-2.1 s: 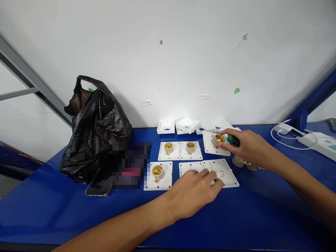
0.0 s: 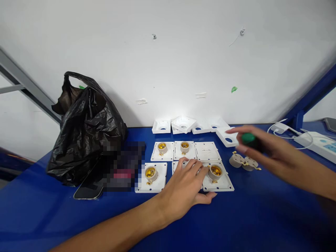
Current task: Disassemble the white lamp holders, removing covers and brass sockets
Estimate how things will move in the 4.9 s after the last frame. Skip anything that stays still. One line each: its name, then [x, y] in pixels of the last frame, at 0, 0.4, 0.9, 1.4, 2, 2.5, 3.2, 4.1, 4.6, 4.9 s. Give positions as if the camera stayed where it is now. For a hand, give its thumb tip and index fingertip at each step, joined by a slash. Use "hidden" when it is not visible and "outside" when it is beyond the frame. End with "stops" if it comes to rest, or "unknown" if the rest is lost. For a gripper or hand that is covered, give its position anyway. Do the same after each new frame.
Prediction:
green and black screwdriver: [249, 141] [233, 145] [240, 163] [236, 154] [235, 153] [235, 154] [233, 154] [234, 156] [233, 154] [229, 154]
white square base plate: [217, 178] [219, 184] stops
left hand: [217, 196]/[209, 173] [218, 193]/[209, 180] [217, 190]/[208, 178] [217, 190]/[211, 174] [216, 187]/[212, 174] stops
right hand: [234, 153]/[225, 138] [236, 137]/[229, 136] [224, 167]/[225, 155] [219, 161]/[232, 134] [220, 160]/[230, 139] [223, 160]/[228, 137] [222, 162]/[226, 139] [220, 161]/[222, 141] [235, 153]/[229, 141] [238, 153]/[227, 145]

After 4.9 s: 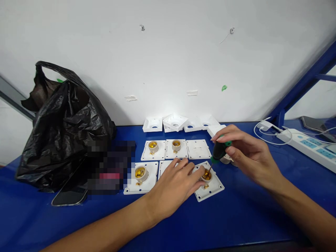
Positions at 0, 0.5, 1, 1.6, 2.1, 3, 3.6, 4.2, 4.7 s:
green and black screwdriver: [218, 151] [219, 148] [219, 146] [220, 148] [220, 148] [219, 145] [218, 143] [217, 147] [220, 145]
left hand: [205, 183]/[203, 172] [205, 184]/[203, 172] [204, 184]/[203, 172] [204, 184]/[203, 172] [203, 185]/[202, 172] [200, 184]/[204, 171] [193, 177]/[206, 169] stops
right hand: [227, 150]/[216, 142] [226, 144]/[216, 135] [226, 141]/[218, 132] [226, 145]/[220, 137] [224, 148]/[219, 137] [216, 154]/[213, 132] [222, 147]/[217, 127] [220, 151]/[216, 131] [219, 149]/[219, 130]

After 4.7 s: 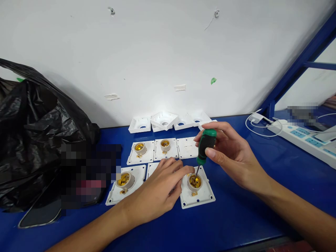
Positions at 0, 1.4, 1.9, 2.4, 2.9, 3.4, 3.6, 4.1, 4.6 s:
green and black screwdriver: [205, 147] [200, 154] [202, 164] [200, 158] [202, 158] [202, 164] [202, 166] [207, 167] [202, 169]
round brass lamp socket: [194, 183] [194, 184] [195, 184] [195, 187] [195, 189] stops
white square base plate: [196, 189] [196, 190] [196, 190] [197, 193] [197, 196] stops
left hand: [181, 180]/[196, 176] [182, 181]/[193, 181] [181, 182]/[196, 179] [183, 191]/[196, 181] [198, 199]/[198, 184] [199, 200]/[198, 184] [199, 199]/[196, 188] [198, 197]/[193, 189] [199, 199]/[196, 185]
right hand: [205, 150]/[204, 129] [204, 160]/[195, 137] [209, 173]/[197, 155] [207, 167]/[197, 145] [200, 172]/[197, 144] [200, 181]/[198, 154] [200, 186]/[194, 159] [208, 184]/[195, 165] [210, 177]/[192, 161]

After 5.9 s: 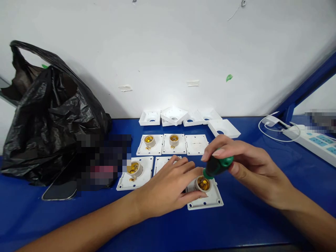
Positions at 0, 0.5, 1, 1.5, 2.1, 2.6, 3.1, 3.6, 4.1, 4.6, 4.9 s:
green and black screwdriver: [214, 167] [213, 162] [214, 159] [216, 165] [215, 166] [221, 158] [219, 165] [219, 160] [220, 166] [220, 164] [220, 159]
right hand: [227, 171]/[215, 158] [226, 166]/[218, 157] [225, 161]/[216, 147] [230, 169]/[218, 152] [227, 171]/[217, 155] [228, 163]/[223, 147] [217, 178]/[220, 153] [229, 168]/[220, 150] [230, 175]/[219, 157] [230, 174]/[216, 151] [230, 163]/[218, 143]

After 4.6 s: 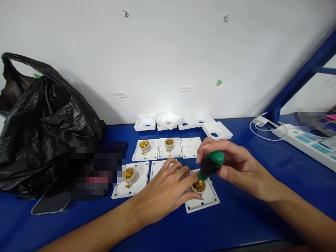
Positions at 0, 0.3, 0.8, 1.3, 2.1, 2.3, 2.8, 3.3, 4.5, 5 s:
green and black screwdriver: [209, 166] [209, 162] [233, 133] [242, 118] [260, 113] [259, 113] [260, 112] [255, 118] [210, 157] [215, 156]
round brass lamp socket: [198, 186] [198, 185] [196, 174] [209, 170] [235, 177] [236, 173] [243, 176] [240, 168] hidden hidden
white square base plate: [201, 193] [200, 192] [200, 190] [200, 190] [200, 190] [200, 190] [200, 190] [201, 186] [202, 186] [200, 184]
white square base plate: [159, 172] [159, 172] [159, 172] [159, 172] [159, 172] [159, 172] [159, 172] [159, 172] [159, 163] [156, 167]
left hand: [204, 198]/[197, 185] [203, 196]/[198, 182] [197, 182]/[199, 167] [213, 177]/[211, 165] [231, 182]/[242, 177] [235, 181]/[243, 172] [240, 181]/[250, 178] [217, 190]/[219, 185] [204, 212]/[200, 184] [192, 193]/[190, 173]
right hand: [220, 175]/[205, 154] [220, 165]/[207, 147] [243, 121]/[239, 106] [257, 102]/[257, 94] [274, 96]/[276, 85] [271, 97]/[273, 86] [273, 96]/[273, 87] [262, 101]/[261, 92] [208, 156]/[202, 142] [217, 155]/[218, 138]

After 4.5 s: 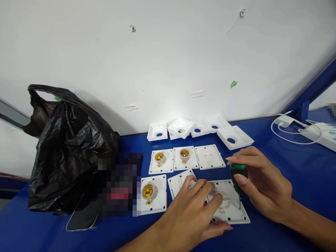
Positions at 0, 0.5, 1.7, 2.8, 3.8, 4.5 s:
green and black screwdriver: [239, 178] [246, 179] [245, 178] [227, 176] [237, 150] [242, 155]
white square base plate: [226, 202] [225, 202] [236, 201] stops
white square base plate: [182, 185] [180, 188] [204, 212] [199, 178] [188, 167] [188, 167]
white plate with brass socket: [185, 157] [185, 157] [187, 155] [181, 163] [209, 207] [224, 223]
left hand: [233, 233]/[224, 199] [217, 211]/[211, 188] [187, 156]/[190, 150] [179, 162]/[176, 155] [212, 210]/[221, 195] [229, 232]/[233, 213]
right hand: [234, 174]/[228, 161] [246, 175]/[250, 161] [238, 175]/[254, 167] [220, 174]/[227, 174] [230, 148]/[231, 145] [236, 148]/[235, 145]

